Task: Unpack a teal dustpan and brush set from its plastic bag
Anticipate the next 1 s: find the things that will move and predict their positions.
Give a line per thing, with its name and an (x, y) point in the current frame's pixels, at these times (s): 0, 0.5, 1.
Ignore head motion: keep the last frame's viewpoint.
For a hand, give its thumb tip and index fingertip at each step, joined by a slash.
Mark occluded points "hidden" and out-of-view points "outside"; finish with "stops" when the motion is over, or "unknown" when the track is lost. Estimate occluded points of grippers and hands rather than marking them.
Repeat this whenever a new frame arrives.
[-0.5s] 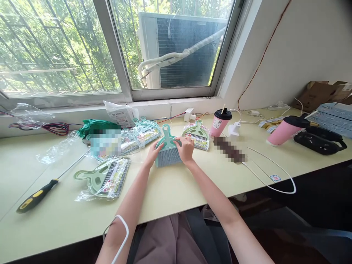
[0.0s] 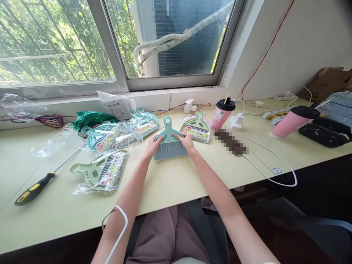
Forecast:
teal hand brush with grey bristles: (169, 142) (169, 143) (164, 136)
left hand: (166, 135)/(166, 139) (166, 137)/(164, 141) (157, 132)/(158, 134)
right hand: (173, 134)/(174, 137) (173, 134)/(173, 137) (184, 130)/(180, 131)

